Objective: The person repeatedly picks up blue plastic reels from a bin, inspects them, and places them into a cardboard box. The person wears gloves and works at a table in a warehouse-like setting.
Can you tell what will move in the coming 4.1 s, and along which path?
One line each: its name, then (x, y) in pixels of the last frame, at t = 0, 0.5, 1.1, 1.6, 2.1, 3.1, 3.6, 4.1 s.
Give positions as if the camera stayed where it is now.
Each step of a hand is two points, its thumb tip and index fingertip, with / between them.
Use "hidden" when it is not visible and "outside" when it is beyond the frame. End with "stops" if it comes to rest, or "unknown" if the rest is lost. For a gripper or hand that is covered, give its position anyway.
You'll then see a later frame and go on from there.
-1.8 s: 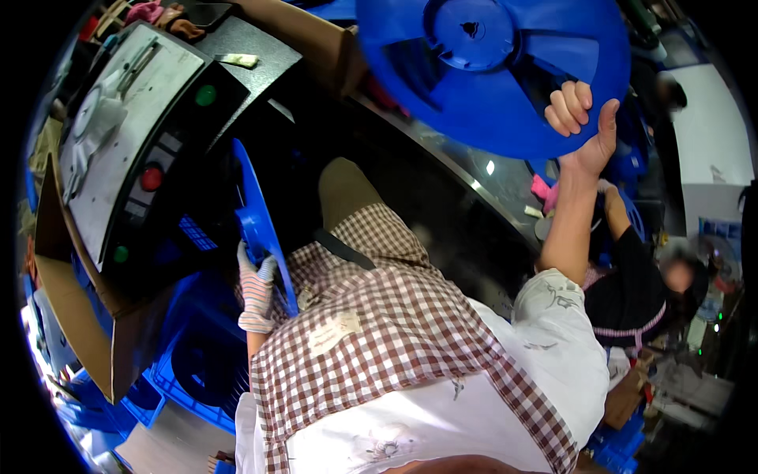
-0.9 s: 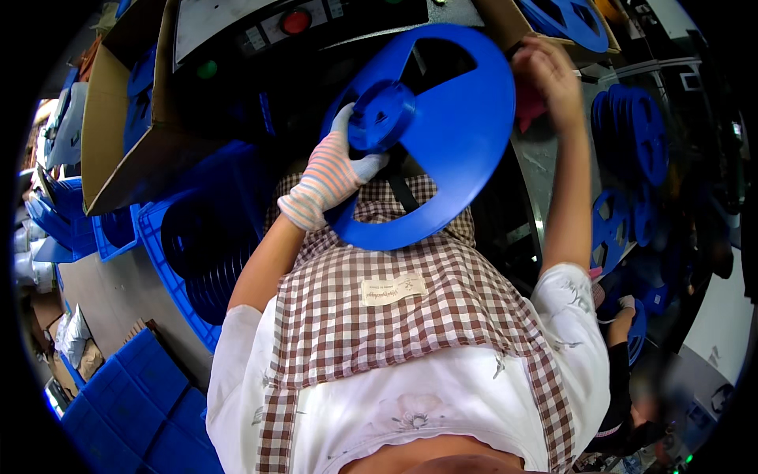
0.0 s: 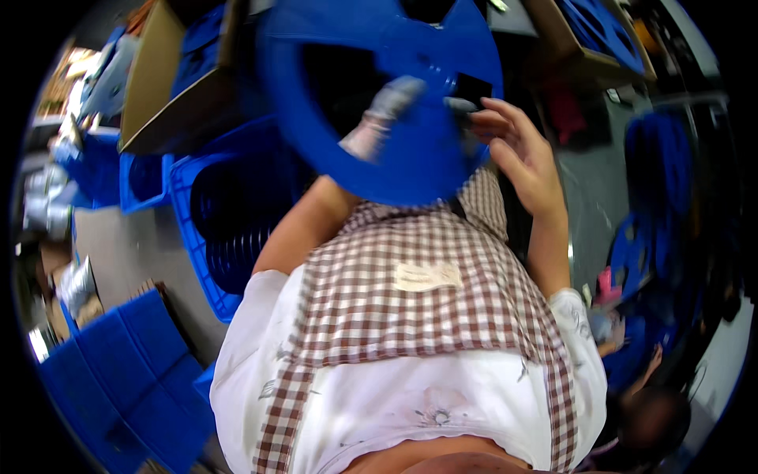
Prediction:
blue plastic reel half: (397, 73) (491, 40) (570, 50) (582, 54) (519, 46) (349, 69) (388, 75) (346, 50)
blue plastic reel half: hidden (180, 68) (220, 71) (203, 46) (373, 24) (271, 100) (310, 93) (262, 73)
left hand: (410, 90)/(450, 93) (456, 121)/(452, 68) (200, 90)/(199, 61) (170, 65)/(172, 53) (267, 63)/(246, 23) (348, 97)/(346, 45) (360, 102)/(345, 44) (386, 64)/(362, 30)
right hand: (489, 144)/(486, 101) (471, 102)/(488, 67) (583, 73)/(542, 58) (595, 84)/(549, 55) (365, 31)/outside (375, 56)/(384, 8) (389, 54)/(387, 16) (391, 60)/(400, 4)

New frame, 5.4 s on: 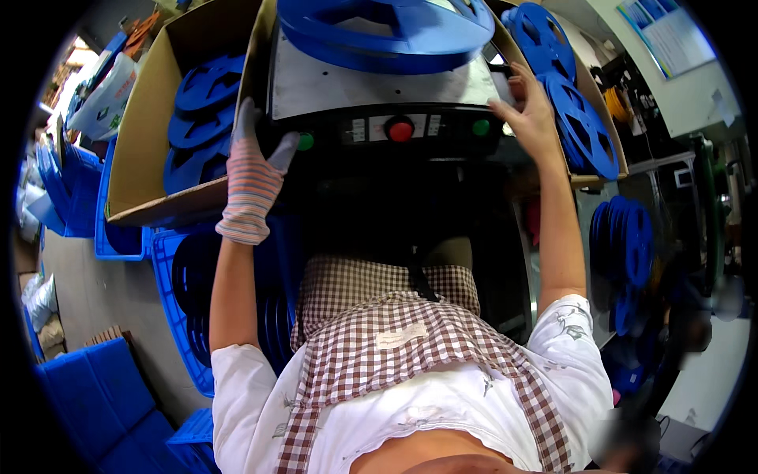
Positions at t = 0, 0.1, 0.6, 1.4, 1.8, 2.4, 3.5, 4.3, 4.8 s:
blue plastic reel half: (385, 15) (385, 15) (385, 15) (366, 33) (373, 31) (153, 339) hidden hidden hidden
blue plastic reel half: (385, 50) (385, 50) (385, 50) (377, 58) (379, 56) (172, 337) hidden hidden hidden
blue plastic reel half: (584, 123) (584, 123) (582, 122) (626, 189) (604, 223) (595, 212) (574, 182) (599, 205) (439, 256)
blue plastic reel half: hidden hidden hidden hidden hidden hidden (187, 138) (213, 102) (445, 207)
left hand: (292, 136)/(254, 102) (297, 141)/(263, 106) (255, 175)/(245, 150) (325, 64)/(334, 45) (318, 44)/(325, 36) (111, 318)/(100, 298) (142, 195)/(128, 175) (193, 97)/(195, 88) (403, 313)/(422, 290)
right hand: (486, 102)/(511, 64) (473, 124)/(501, 86) (562, 93)/(577, 84) (611, 204)/(619, 187) (582, 245)/(576, 228) (574, 239)/(553, 215) (563, 223)/(540, 185) (568, 244)/(582, 214) (469, 211)/(412, 199)

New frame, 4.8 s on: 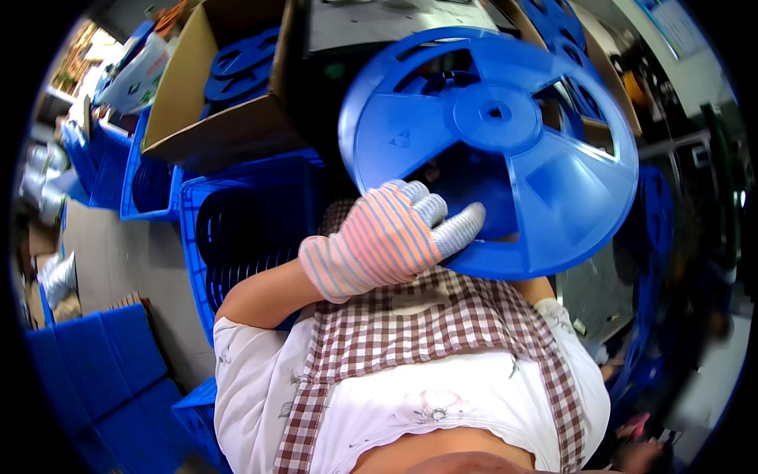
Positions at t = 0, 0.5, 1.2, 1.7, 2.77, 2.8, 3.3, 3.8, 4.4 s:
blue plastic reel half: (486, 178) (577, 184) (401, 139) (503, 154) (506, 133) (511, 131) (520, 115) (456, 95) outside
blue plastic reel half: (491, 133) (529, 165) (288, 125) (371, 130) (425, 132) (431, 132) (451, 117) (386, 110) (421, 14)
left hand: (447, 237)/(469, 211) (474, 184)/(511, 107) (396, 138)/(406, 109) (444, 147)/(424, 95) (458, 126)/(433, 81) (460, 132)/(430, 82) (468, 122)/(438, 74) (461, 123)/(449, 84) outside
right hand: (513, 143)/(455, 134) (511, 188)/(500, 138) (439, 168)/(439, 128) (484, 135)/(489, 96) (471, 123)/(473, 88) (472, 123)/(473, 88) (479, 117)/(481, 79) (476, 124)/(491, 67) outside

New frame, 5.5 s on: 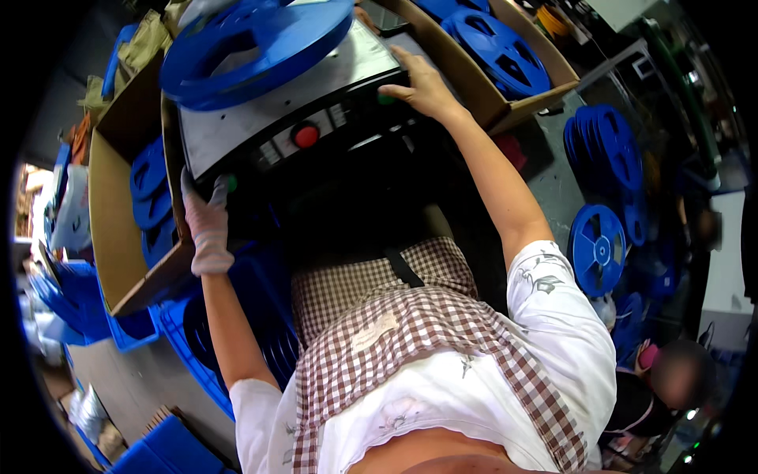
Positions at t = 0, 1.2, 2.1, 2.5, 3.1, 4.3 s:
blue plastic reel half: (255, 43) (255, 43) (230, 66) (201, 347) (232, 322) hidden
blue plastic reel half: (263, 69) (263, 69) (234, 73) (217, 339) (231, 311) hidden
blue plastic reel half: (502, 52) (393, 180) (477, 185) (485, 153) (459, 137) (527, 148)
left hand: (222, 177)/(189, 165) (345, 193)/(370, 177) (181, 90)/(178, 89) (163, 345)/(159, 333) (200, 323)/(194, 318) (181, 150)/(178, 148)
right hand: (380, 90)/(392, 47) (464, 269)/(442, 215) (479, 234)/(449, 208) (468, 207)/(428, 194) (451, 175)/(404, 174) (520, 167)/(473, 147)

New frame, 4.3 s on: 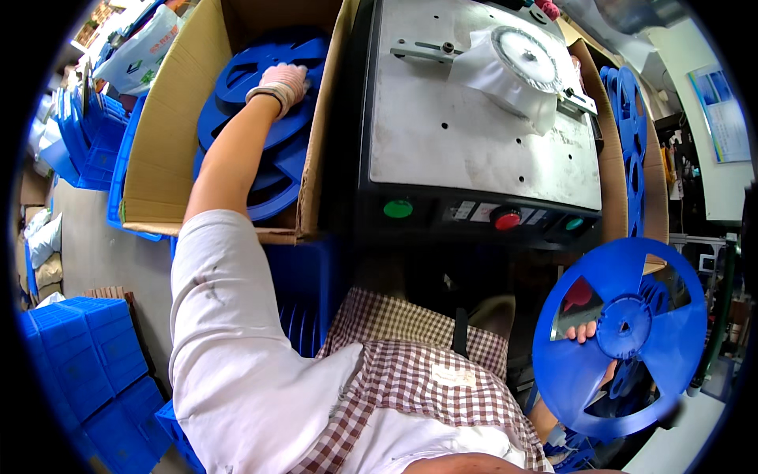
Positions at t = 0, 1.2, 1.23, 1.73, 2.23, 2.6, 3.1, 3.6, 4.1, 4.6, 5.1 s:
blue plastic reel half: (622, 332) (567, 325) (552, 327) (493, 335) (523, 332) (550, 329) (553, 329) (496, 271) (538, 73) (519, 82) (556, 75)
blue plastic reel half: (270, 89) (497, 299) (486, 292) (421, 298) (437, 269) (486, 314) (489, 315) (440, 274) (515, 104) (500, 118) (522, 97)
left hand: (297, 80)/(294, 74) (495, 360)/(483, 280) (494, 354)/(484, 276) (471, 337)/(463, 260) (465, 302)/(457, 250) (495, 346)/(497, 292) (494, 347)/(497, 292) (420, 242)/(449, 239) (419, 51)/(442, 22) (360, 120)/(345, 74) (347, 162)/(327, 128)
right hand: (619, 360)/(602, 322) (523, 324)/(535, 265) (526, 321)/(541, 261) (505, 326)/(526, 267) (505, 338)/(519, 265) (512, 339)/(529, 265) (510, 336)/(530, 267) (518, 332)/(554, 258) (534, 61)/(542, 23) (578, 113)/(591, 68) (555, 202)/(591, 181)

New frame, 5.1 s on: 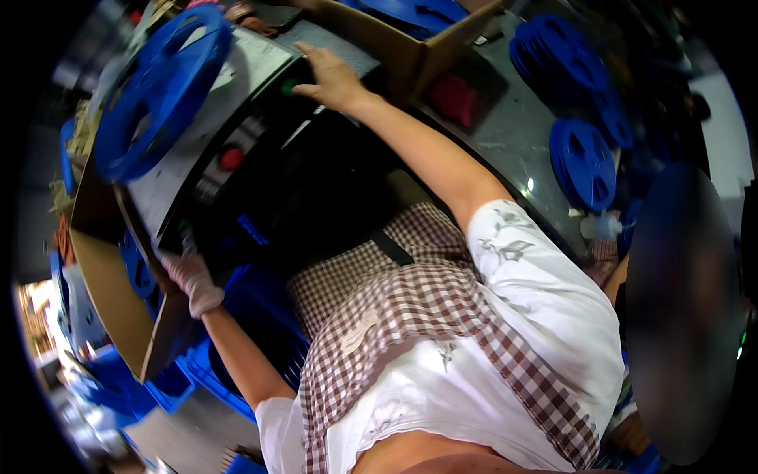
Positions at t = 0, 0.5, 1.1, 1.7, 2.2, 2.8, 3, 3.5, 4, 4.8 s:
blue plastic reel half: (156, 90) (156, 90) (156, 90) (156, 90) (156, 90) (156, 90) (156, 90) (156, 90) (156, 90) (139, 102)
blue plastic reel half: (175, 104) (175, 104) (175, 104) (175, 104) (175, 104) (175, 104) (175, 104) (175, 104) (175, 104) (157, 114)
stack of blue reel halves: (583, 164) (583, 164) (582, 160) (580, 154) (583, 135) (511, 119) (461, 134) (436, 132) outside outside
left hand: (180, 232)/(157, 230) (303, 257)/(302, 240) (350, 240)/(354, 228) (340, 258)/(343, 250) (343, 256)/(347, 245) (410, 160)/(402, 140) (354, 155)/(379, 144) (339, 162)/(353, 145) (304, 205)/(302, 182) (103, 177)/(100, 158)
right hand: (291, 89)/(297, 43) (507, 136)/(516, 122) (541, 156)/(559, 148) (530, 150)/(548, 144) (563, 142)/(564, 137) (611, 114)/(605, 102) (579, 116)/(568, 101) (543, 117)/(535, 97) outside (397, 73)/(389, 32)

